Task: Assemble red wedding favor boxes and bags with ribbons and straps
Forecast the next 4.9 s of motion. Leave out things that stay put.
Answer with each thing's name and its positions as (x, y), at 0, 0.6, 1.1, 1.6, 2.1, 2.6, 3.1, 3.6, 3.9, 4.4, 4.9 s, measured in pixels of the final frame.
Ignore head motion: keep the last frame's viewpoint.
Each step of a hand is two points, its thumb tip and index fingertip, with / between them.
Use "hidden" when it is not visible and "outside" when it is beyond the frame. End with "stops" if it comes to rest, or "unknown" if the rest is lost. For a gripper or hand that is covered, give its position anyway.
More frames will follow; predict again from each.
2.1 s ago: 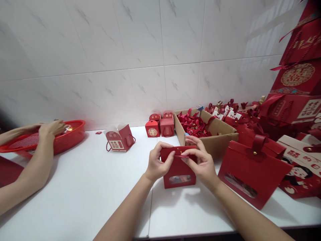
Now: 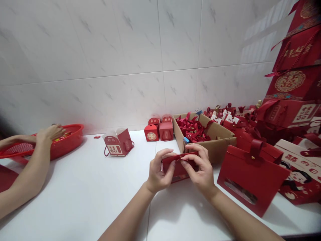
red favor bag with window: (178, 169) (178, 170) (178, 171) (166, 165) (168, 170) (178, 166) (172, 166) stops
short red leather strap: (183, 157) (181, 159) (183, 159) (178, 151) (177, 148) (183, 156) (185, 168) stops
left hand: (174, 163)/(173, 152) (175, 166)/(175, 154) (180, 163)/(178, 160) (165, 150)/(162, 150) (165, 160)/(161, 161) (176, 174)/(175, 174) (174, 176)/(174, 175) (175, 176)/(175, 175) (174, 176)/(174, 176) (174, 176)/(171, 177) (174, 176)/(171, 177)
right hand: (184, 160)/(183, 161) (188, 159)/(183, 160) (183, 160)/(187, 156) (184, 156)/(187, 152) (188, 145)/(186, 144) (185, 148)/(178, 147) (178, 165)/(180, 166) (178, 164)/(178, 165) (179, 164)/(179, 164) (179, 163)/(180, 163) (180, 162)/(181, 162)

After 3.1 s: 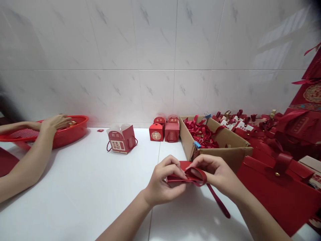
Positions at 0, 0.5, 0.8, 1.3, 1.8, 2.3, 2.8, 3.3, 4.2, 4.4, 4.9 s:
short red leather strap: (198, 175) (197, 176) (197, 174) (198, 174) (198, 174) (197, 176) (198, 175) (198, 183) (195, 185) (194, 179) (192, 173)
left hand: (184, 183)/(185, 182) (185, 182)/(186, 182) (184, 183)/(184, 183) (184, 183)/(181, 184) (183, 183)/(181, 183) (182, 183)/(183, 184) (183, 182)/(182, 182) (180, 180)/(189, 169) (182, 177)/(183, 176) (183, 175)/(182, 175) (183, 171)/(181, 171)
right hand: (192, 172)/(191, 172) (190, 171)/(189, 171) (192, 170)/(191, 171) (192, 169)/(192, 169) (192, 168)/(192, 168) (191, 173)/(191, 173) (192, 172)/(189, 172) (193, 180)/(192, 182) (191, 182)/(191, 184) (193, 178)/(193, 171) (202, 176)/(196, 164)

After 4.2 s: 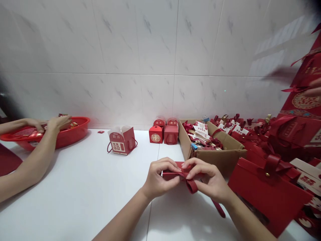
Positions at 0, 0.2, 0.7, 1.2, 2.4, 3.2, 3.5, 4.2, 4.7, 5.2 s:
red favor bag with window: (181, 172) (181, 173) (182, 176) (170, 173) (173, 166) (166, 176) (163, 175) (167, 175) stops
short red leather strap: (191, 183) (190, 178) (189, 173) (174, 149) (162, 144) (159, 147) (155, 145) (158, 145) (157, 146) (158, 148)
left hand: (179, 176)/(181, 176) (180, 175)/(180, 175) (180, 171)/(179, 170) (168, 155)/(165, 154) (166, 155)/(162, 142) (158, 159)/(164, 149) (156, 154)/(160, 151) (160, 150)/(159, 153) (160, 151)/(158, 155) (163, 153)/(162, 152)
right hand: (188, 181)/(188, 182) (189, 177)/(190, 171) (198, 175)/(193, 164) (174, 178)/(176, 159) (168, 188)/(180, 165) (171, 154)/(171, 151) (167, 149)/(161, 148) (167, 152)/(163, 153) (167, 151)/(163, 153) (166, 149)/(164, 154)

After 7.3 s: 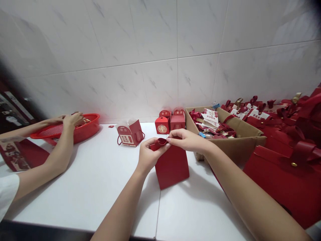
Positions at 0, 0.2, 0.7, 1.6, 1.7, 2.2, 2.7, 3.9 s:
red favor bag with window: (171, 164) (171, 164) (170, 164) (170, 164) (170, 164) (172, 163) (170, 163) (174, 175)
left hand: (170, 144)/(167, 145) (171, 144)/(168, 145) (165, 140)/(166, 143) (164, 138)/(164, 146) (164, 138)/(163, 146) (164, 140)/(161, 141) (163, 139)/(162, 141) (167, 144)/(165, 151)
right hand: (166, 141)/(175, 144) (166, 140)/(173, 144) (167, 137)/(174, 144) (166, 144)/(171, 144) (166, 144)/(168, 144) (166, 142)/(165, 140) (171, 144)/(167, 145) (177, 151)/(177, 157)

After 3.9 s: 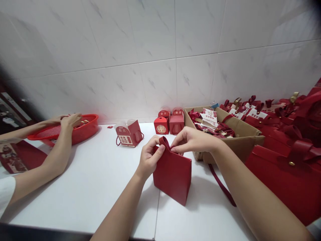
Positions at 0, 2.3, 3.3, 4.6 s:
red favor bag with window: (173, 175) (168, 174) (171, 171) (176, 170)
left hand: (165, 145)/(164, 151) (166, 151)/(162, 152) (170, 151)/(165, 148) (176, 151)/(170, 147)
right hand: (176, 152)/(176, 158) (206, 112)/(210, 113) (189, 153)/(179, 148) (184, 153)/(185, 147)

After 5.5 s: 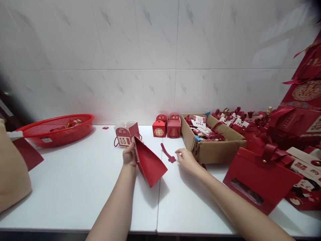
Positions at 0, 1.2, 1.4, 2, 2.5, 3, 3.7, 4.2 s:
red favor bag with window: (149, 163) (178, 180) (179, 180) (181, 179) (181, 180) (180, 181) (179, 169) (181, 168)
short red leather strap: (168, 153) (187, 142) (175, 161) (174, 159) (175, 160) (179, 165) (177, 155) (180, 156)
white illustrated wedding card: (135, 151) (177, 171) (180, 171) (181, 170) (181, 170) (181, 170) (180, 159) (181, 159)
left hand: (134, 141)/(137, 140) (177, 162)/(173, 157) (177, 161)/(173, 156) (178, 159)/(174, 156) (178, 160)/(174, 155) (179, 160)/(175, 156) (177, 151)/(170, 150) (171, 146)/(169, 141)
right hand: (178, 154)/(174, 154) (189, 146)/(187, 141) (185, 154)/(182, 148) (186, 156)/(184, 154) (186, 157)/(185, 156) (187, 156)/(184, 156) (192, 146)/(182, 145) (185, 150)/(183, 145)

